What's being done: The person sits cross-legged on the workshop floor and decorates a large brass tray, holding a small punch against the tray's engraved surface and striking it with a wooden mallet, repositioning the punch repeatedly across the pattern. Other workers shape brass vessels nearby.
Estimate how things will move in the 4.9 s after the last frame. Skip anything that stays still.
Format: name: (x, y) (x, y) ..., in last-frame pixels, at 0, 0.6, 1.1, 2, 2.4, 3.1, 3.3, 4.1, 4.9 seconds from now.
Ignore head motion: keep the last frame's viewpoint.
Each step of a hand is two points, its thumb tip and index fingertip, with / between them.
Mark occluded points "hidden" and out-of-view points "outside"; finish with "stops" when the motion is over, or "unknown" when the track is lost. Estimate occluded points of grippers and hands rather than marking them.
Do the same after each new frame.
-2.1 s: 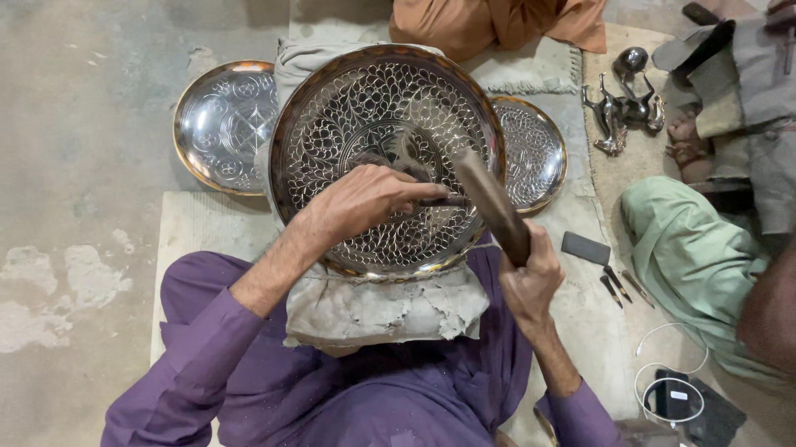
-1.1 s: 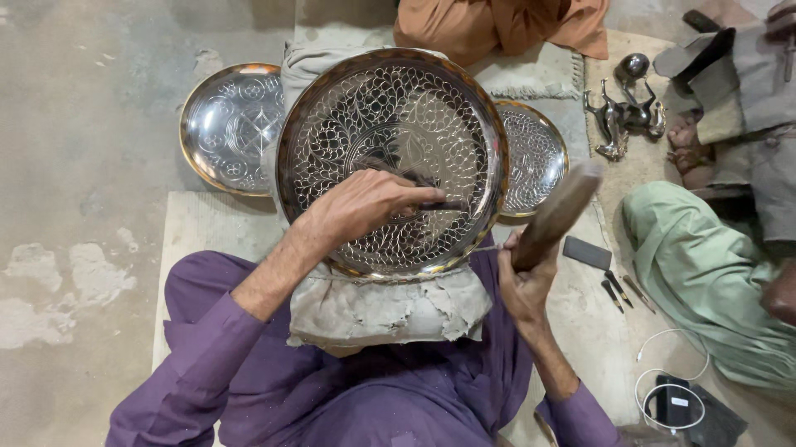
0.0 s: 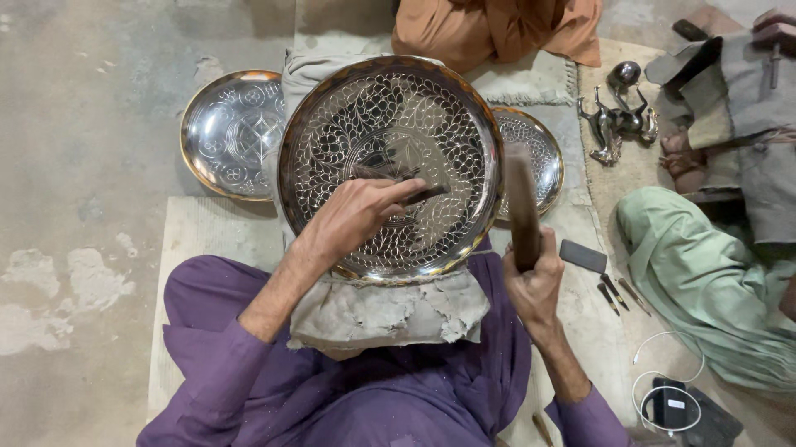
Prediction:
long wooden mallet: (522, 209) (531, 201) (475, 120) (452, 86) (441, 127) (470, 167) (476, 190) (512, 249) (481, 224)
small dark metal punch: (420, 196) (362, 157) (386, 158) (386, 158) (395, 158) (413, 174) (415, 183) (422, 204) (419, 195)
left hand: (401, 213)/(421, 178) (373, 175)/(355, 137) (388, 177)/(384, 137) (391, 180)/(384, 139) (395, 182)/(392, 141) (399, 194)/(418, 157) (402, 198)/(430, 165) (393, 199)/(434, 194) (405, 194)/(436, 180)
right hand: (513, 246)/(526, 229) (460, 269)/(470, 261) (499, 195)/(517, 142) (500, 167)/(495, 81) (507, 179)/(491, 113) (515, 217)/(521, 181) (510, 243)/(514, 207) (508, 259)/(528, 247) (502, 256)/(516, 243)

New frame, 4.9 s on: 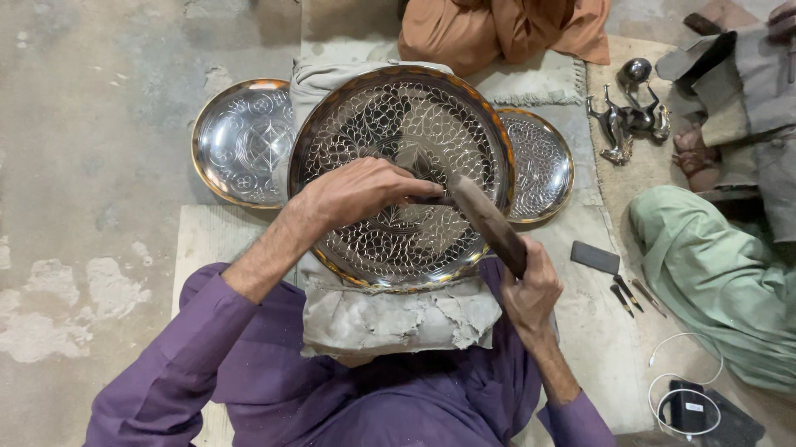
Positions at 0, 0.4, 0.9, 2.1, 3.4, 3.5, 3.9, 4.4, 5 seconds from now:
long wooden mallet: (490, 226) (546, 225) (545, 163) (462, 125) (495, 178) (545, 169) (491, 157) (500, 142) (465, 130)
small dark metal punch: (428, 200) (431, 196) (414, 177) (395, 160) (419, 180) (418, 182) (412, 169) (388, 170) (379, 178)
left hand: (414, 199)/(445, 184) (406, 199)/(438, 181) (399, 193)/(415, 156) (397, 182)/(390, 145) (406, 198)/(425, 163) (408, 197)/(427, 163) (402, 191)/(408, 152) (390, 189)/(382, 156) (388, 191)/(372, 163)
right hand: (512, 258)/(526, 245) (515, 254)/(528, 240) (527, 214)/(543, 185) (510, 178)/(502, 112) (529, 232)/(532, 177) (532, 220)/(566, 167) (543, 196)/(528, 143) (539, 158)/(494, 114) (518, 143)/(475, 87)

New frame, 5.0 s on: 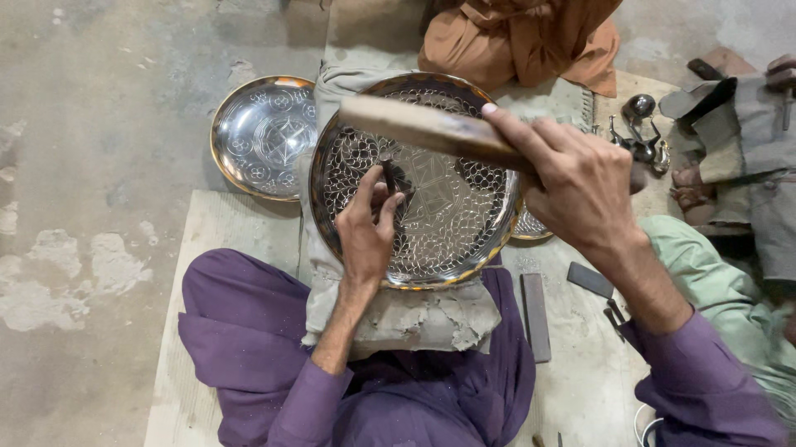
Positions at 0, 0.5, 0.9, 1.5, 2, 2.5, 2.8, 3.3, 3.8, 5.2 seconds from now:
long wooden mallet: (479, 142) (465, 135) (486, 160) (449, 140) (444, 146) (478, 169) (482, 163) (574, 201) (526, 187) (498, 131)
small dark metal punch: (389, 181) (389, 184) (389, 191) (392, 187) (393, 186) (400, 192) (398, 188) (363, 172) (417, 166) (420, 169)
left hand: (396, 195)/(384, 166) (393, 198)/(384, 171) (397, 199)/(384, 177) (398, 202)/(390, 177) (401, 204)/(392, 176) (401, 205)/(397, 180) (401, 204)/(401, 184) (376, 190)/(357, 156) (410, 186)/(419, 141) (416, 187)/(421, 148)
right hand: (527, 159)/(493, 101) (510, 154)/(491, 93) (508, 164)/(459, 128) (503, 173)/(468, 110) (500, 179)/(462, 115) (507, 179)/(474, 143) (504, 175)/(481, 135) (495, 271)/(512, 246) (504, 261)/(523, 233) (541, 197)/(546, 129)

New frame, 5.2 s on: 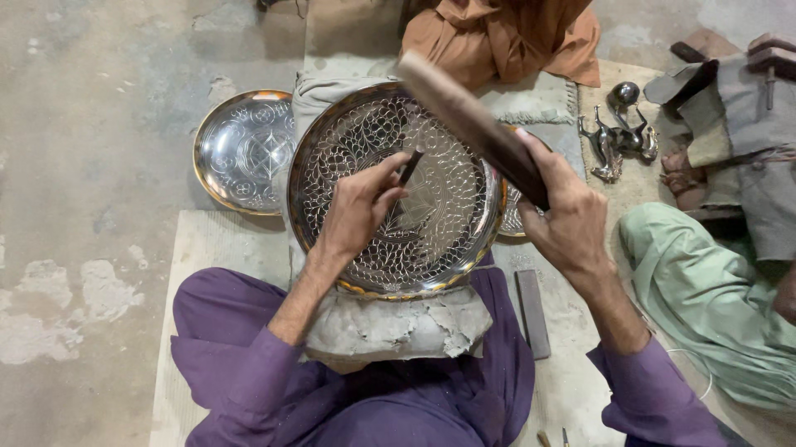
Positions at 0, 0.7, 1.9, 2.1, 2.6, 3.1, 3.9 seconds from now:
long wooden mallet: (479, 132) (461, 142) (526, 130) (532, 162) (542, 237) (534, 220) (523, 180)
small dark metal punch: (405, 174) (394, 171) (422, 178) (428, 183) (442, 206) (409, 166) (424, 184)
left hand: (403, 193)/(405, 153) (400, 185)/(394, 158) (415, 196)/(428, 158) (415, 201)/(435, 165) (420, 206)/(452, 193) (404, 189)/(412, 148) (410, 202)/(431, 164)
right hand: (528, 194)/(526, 127) (529, 170)/(489, 114) (523, 207)/(549, 144) (527, 215)/(549, 176) (506, 264)/(525, 245) (520, 272)/(534, 247) (519, 249)/(544, 202)

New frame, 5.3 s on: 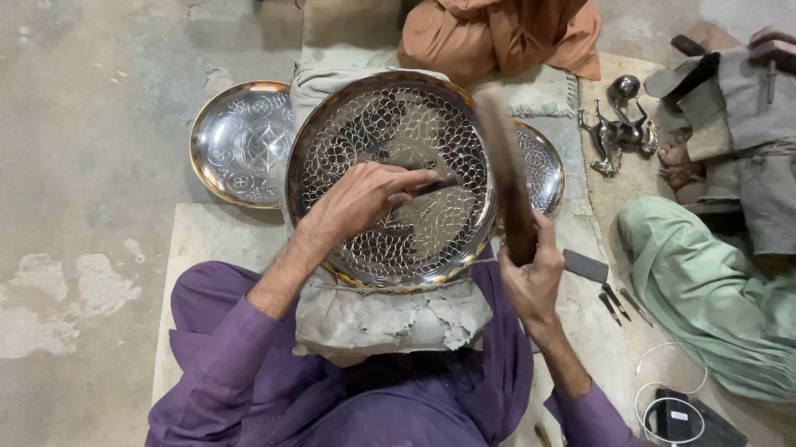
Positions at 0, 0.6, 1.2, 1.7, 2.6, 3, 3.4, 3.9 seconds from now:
long wooden mallet: (507, 184) (486, 158) (472, 149) (467, 146) (463, 134) (501, 157) (483, 171) (492, 201)
small dark metal punch: (429, 187) (403, 167) (403, 168) (400, 167) (407, 169) (421, 172) (421, 174) (438, 192)
left hand: (413, 204)/(440, 171) (405, 186)/(401, 148) (405, 188)/(400, 153) (404, 188)/(398, 151) (411, 190)/(412, 157) (413, 196)/(422, 159) (413, 196)/(421, 157) (425, 206)/(451, 176)
right hand: (507, 242)/(525, 210) (516, 221)/(525, 166) (529, 178)/(491, 125) (527, 175)/(484, 119) (526, 190)/(510, 126) (522, 214)/(537, 171) (534, 220)/(525, 180) (521, 257)/(525, 224)

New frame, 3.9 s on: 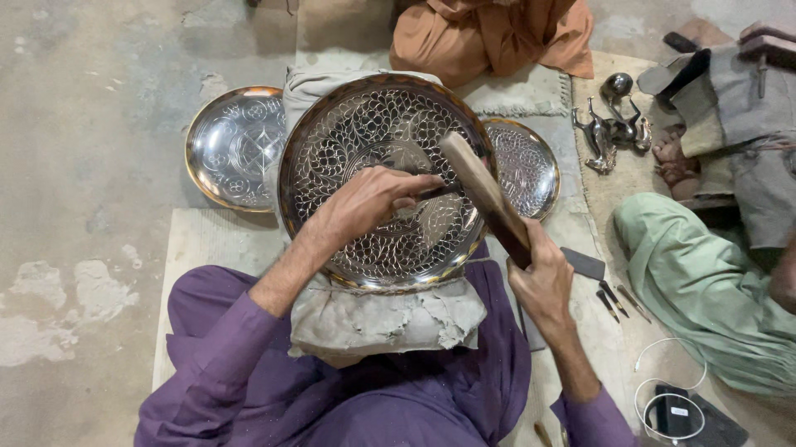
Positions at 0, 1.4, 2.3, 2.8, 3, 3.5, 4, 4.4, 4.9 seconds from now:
long wooden mallet: (488, 201) (486, 223) (540, 164) (535, 204) (547, 219) (522, 196) (493, 197) (573, 229) (502, 140)
small dark metal punch: (432, 192) (433, 208) (420, 183) (427, 193) (434, 200) (422, 189) (419, 189) (387, 158) (397, 166)
left hand: (420, 206)/(445, 177) (417, 204)/(446, 195) (411, 201)/(426, 164) (411, 208)/(439, 177) (410, 210)/(438, 186) (408, 203)/(427, 171) (407, 208)/(426, 172) (389, 184)/(386, 144) (394, 188)/(396, 147)
right hand: (517, 256)/(520, 223) (502, 271)/(504, 245) (524, 222)/(553, 171) (513, 246)/(537, 210) (510, 247)/(527, 235) (513, 240)/(531, 200) (521, 245)/(517, 205) (467, 284)/(484, 261) (505, 215)/(529, 164)

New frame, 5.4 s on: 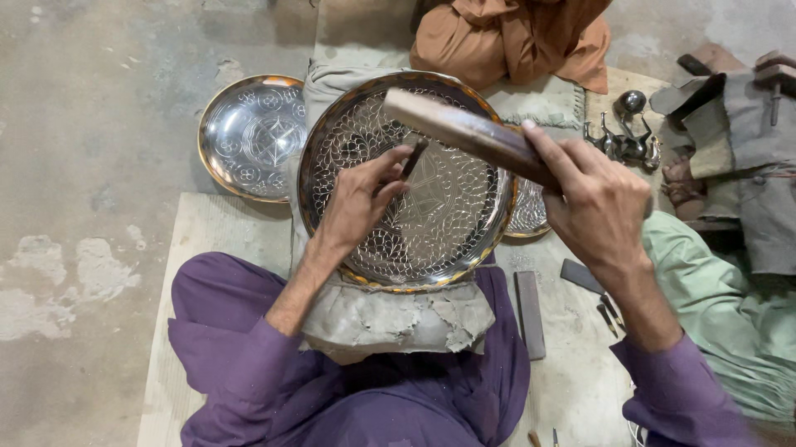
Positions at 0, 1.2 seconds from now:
right hand: (554, 179)/(530, 124) (540, 157)/(503, 105)

